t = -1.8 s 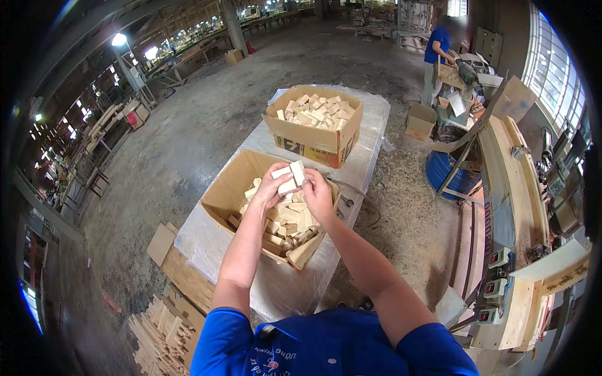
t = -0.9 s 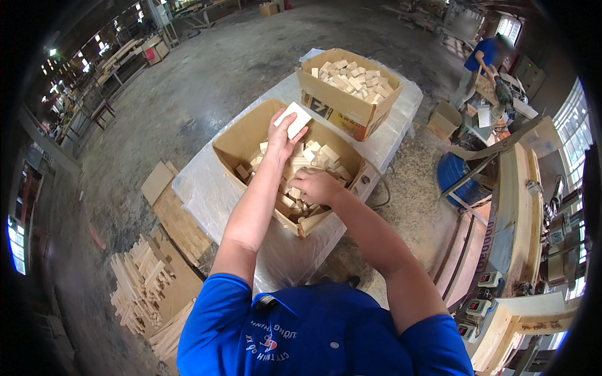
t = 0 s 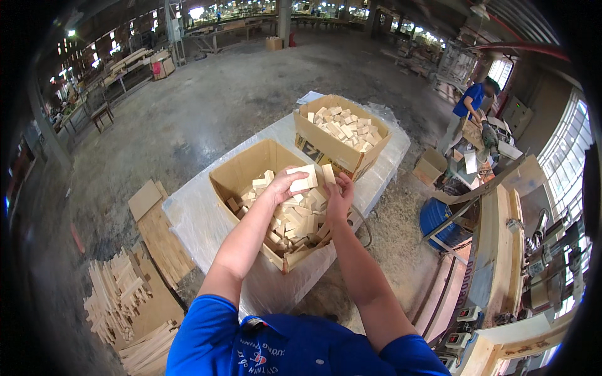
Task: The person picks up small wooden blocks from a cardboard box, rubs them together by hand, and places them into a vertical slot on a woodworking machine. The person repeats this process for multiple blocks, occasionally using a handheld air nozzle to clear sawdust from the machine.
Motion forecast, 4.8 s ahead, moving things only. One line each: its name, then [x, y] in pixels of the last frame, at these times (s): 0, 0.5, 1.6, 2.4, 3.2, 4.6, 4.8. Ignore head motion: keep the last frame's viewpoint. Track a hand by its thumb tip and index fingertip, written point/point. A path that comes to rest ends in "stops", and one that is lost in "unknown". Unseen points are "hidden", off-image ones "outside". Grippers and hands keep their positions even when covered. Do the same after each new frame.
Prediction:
stack of small wooden blocks: [302, 178] [312, 174] [311, 178] [320, 178] [297, 189] [311, 185] [314, 187]
left hand: [307, 173]/[304, 169] [309, 167]/[311, 162] [316, 174]/[311, 169] [316, 167]/[321, 170] [293, 158]/[309, 177] [312, 170]/[316, 175] [321, 173]/[324, 171]
right hand: [332, 181]/[340, 173] [321, 188]/[325, 175] [327, 182]/[332, 173] [307, 192]/[334, 164] [299, 209]/[312, 172] [307, 206]/[325, 169] [308, 203]/[330, 168]

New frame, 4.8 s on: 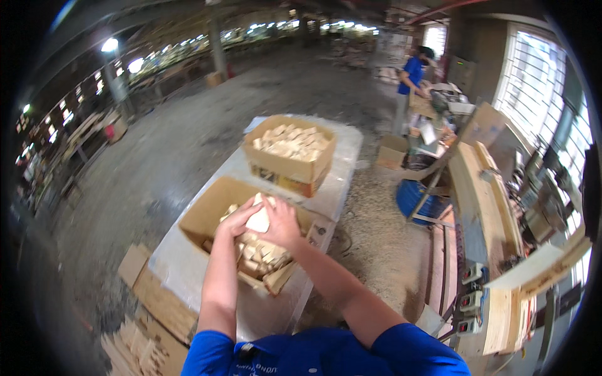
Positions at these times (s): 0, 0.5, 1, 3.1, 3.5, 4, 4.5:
stack of small wooden blocks: [259, 215] [291, 211] [403, 200] hidden hidden hidden hidden
left hand: [260, 201]/[265, 197] [281, 187]/[296, 195] [395, 173]/[400, 180] [365, 184]/[357, 180] [358, 182]/[348, 177] [335, 190]/[328, 184] [329, 184]/[323, 179]
right hand: [257, 231]/[266, 195] [304, 229]/[300, 190] [410, 217]/[421, 177] unknown

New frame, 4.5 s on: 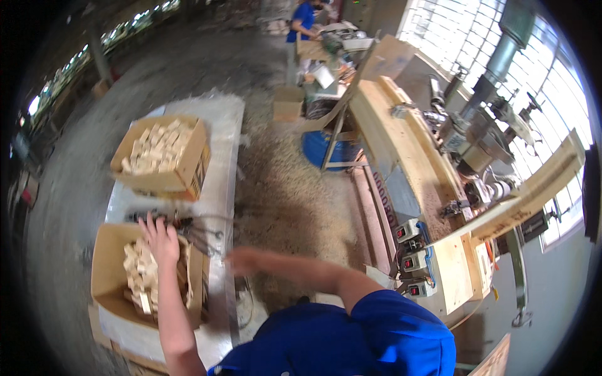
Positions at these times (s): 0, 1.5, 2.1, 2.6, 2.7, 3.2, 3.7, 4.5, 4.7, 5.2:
air nozzle with hose: [175, 222] hidden [267, 191] [358, 239] [356, 238] [407, 240] [435, 233] [415, 185] [396, 165] [389, 143]
left hand: [167, 227]/[162, 221] [165, 216]/[166, 206] [204, 212]/[199, 191] [207, 241]/[201, 226] [206, 243]/[200, 228] [202, 258]/[197, 246] [199, 257]/[195, 248] [196, 254]/[192, 245] [193, 256]/[189, 247] [201, 250]/[196, 239]
right hand: [231, 270]/[229, 264] [155, 213]/[153, 208] [259, 196]/[248, 188] [368, 229]/[363, 230] [365, 232]/[358, 233] [431, 248]/[417, 241] [455, 245]/[444, 234] [432, 180]/[411, 178] [413, 158]/[392, 162] [400, 134]/[386, 139]

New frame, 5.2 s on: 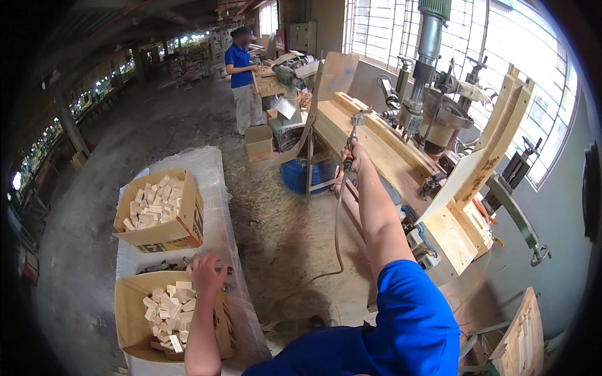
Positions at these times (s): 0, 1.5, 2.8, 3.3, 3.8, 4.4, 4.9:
air nozzle with hose: [351, 148] [363, 190] [397, 217] [381, 204] [460, 217] [507, 237] [509, 221]
left hand: [224, 267]/[218, 259] [233, 274]/[227, 268] [233, 276]/[227, 271] [238, 272]/[232, 266] [243, 271]/[237, 264] [247, 269]/[241, 262] [251, 267]/[245, 260]
right hand: [355, 136]/[346, 144] [383, 184]/[368, 180] [404, 206]/[390, 207] [389, 193]/[373, 195] [470, 224]/[446, 219] [509, 229]/[505, 239] [510, 212]/[507, 221]

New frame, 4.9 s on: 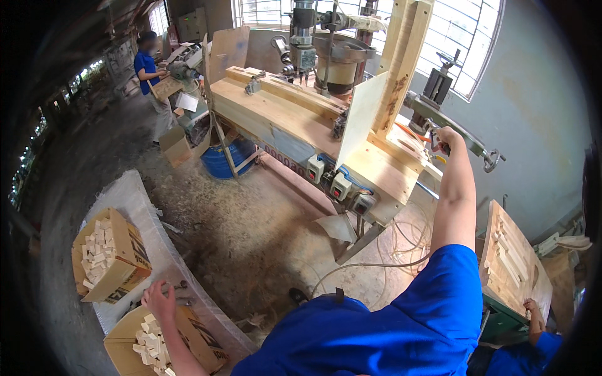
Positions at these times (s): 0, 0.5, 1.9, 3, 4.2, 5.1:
air nozzle with hose: [436, 139] [453, 196] [274, 204] [227, 175] [153, 255] hidden
left hand: [170, 289]/[164, 285] [171, 289]/[164, 285] [154, 300]/[148, 297] [150, 303]/[144, 298] [149, 330]/[142, 326] outside/[139, 375]
right hand: [435, 129]/[434, 139] [454, 182]/[445, 193] [284, 183]/[266, 194] [228, 156]/[217, 170] [142, 249]/[145, 254] outside

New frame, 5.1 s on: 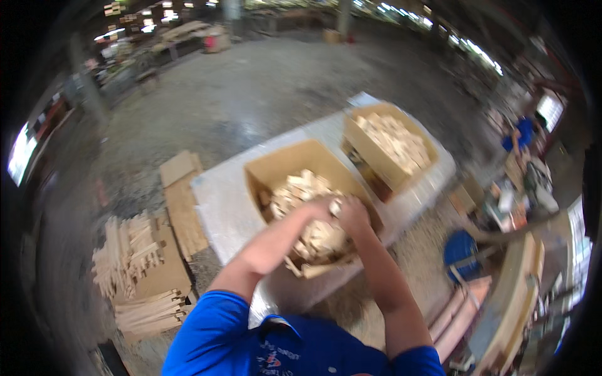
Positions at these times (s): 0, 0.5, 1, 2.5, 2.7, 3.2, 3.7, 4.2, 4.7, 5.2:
stack of small wooden blocks: [336, 207] [336, 200] [336, 193] [361, 186] [360, 185] [368, 182] [381, 186] [424, 197] [424, 214] [389, 198]
left hand: [336, 221]/[340, 197] [325, 225]/[328, 205] [329, 189]/[333, 190] [361, 186]/[367, 180] [362, 185]/[366, 176] [371, 178]/[368, 175] [378, 199]/[375, 189] [376, 239]/[379, 223] [397, 201]/[398, 193] [377, 194]/[381, 189]
right hand: [341, 214]/[343, 203] [333, 238]/[339, 230] [348, 206]/[352, 210] [368, 185]/[377, 176] [368, 186]/[375, 178] [366, 194]/[383, 175] [372, 195]/[396, 173] [411, 212]/[438, 185] [423, 221]/[422, 201] [405, 206]/[392, 194]

